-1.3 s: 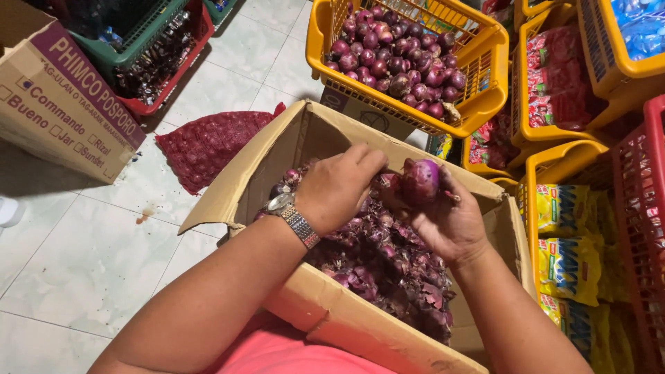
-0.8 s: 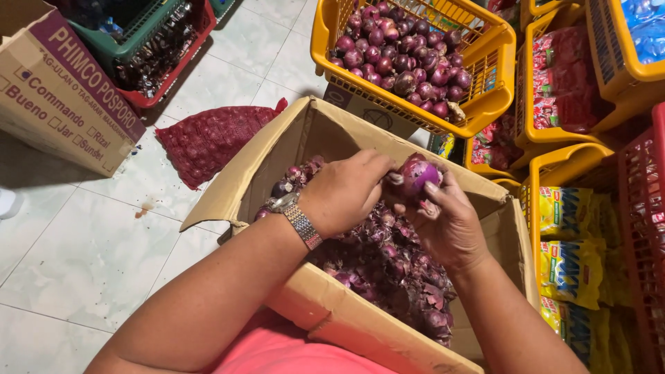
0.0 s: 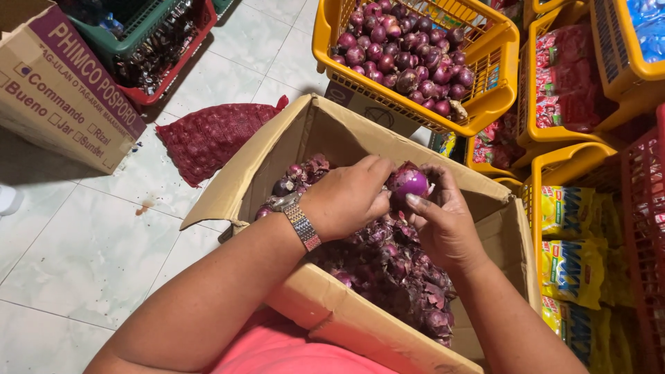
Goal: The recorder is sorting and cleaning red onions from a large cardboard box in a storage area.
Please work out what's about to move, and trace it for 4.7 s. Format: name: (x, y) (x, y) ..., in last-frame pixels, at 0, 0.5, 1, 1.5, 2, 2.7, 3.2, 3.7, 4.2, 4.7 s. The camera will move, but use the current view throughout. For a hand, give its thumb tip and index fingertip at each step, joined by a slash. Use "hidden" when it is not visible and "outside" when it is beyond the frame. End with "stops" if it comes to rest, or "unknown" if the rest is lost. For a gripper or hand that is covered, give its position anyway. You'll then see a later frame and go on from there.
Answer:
large red onion: (409, 184) (416, 189) (414, 192) (410, 195) (399, 197) (408, 198) (420, 206) (427, 177) (424, 182) (439, 173)
left hand: (382, 194)/(385, 174) (386, 188)/(396, 166) (400, 205)/(415, 171) (399, 203)/(418, 173) (398, 194)/(412, 170) (394, 190)/(397, 185) (363, 148)/(364, 143) (375, 189)/(387, 165) (380, 199)/(384, 184) (370, 216)/(372, 202)
right hand: (407, 196)/(420, 169) (395, 208)/(417, 168) (395, 218)/(414, 175) (387, 219)/(411, 179) (380, 217)/(402, 177) (381, 220)/(404, 178) (388, 229)/(423, 186) (455, 169)/(421, 165) (453, 166)/(419, 170) (472, 168)/(445, 160)

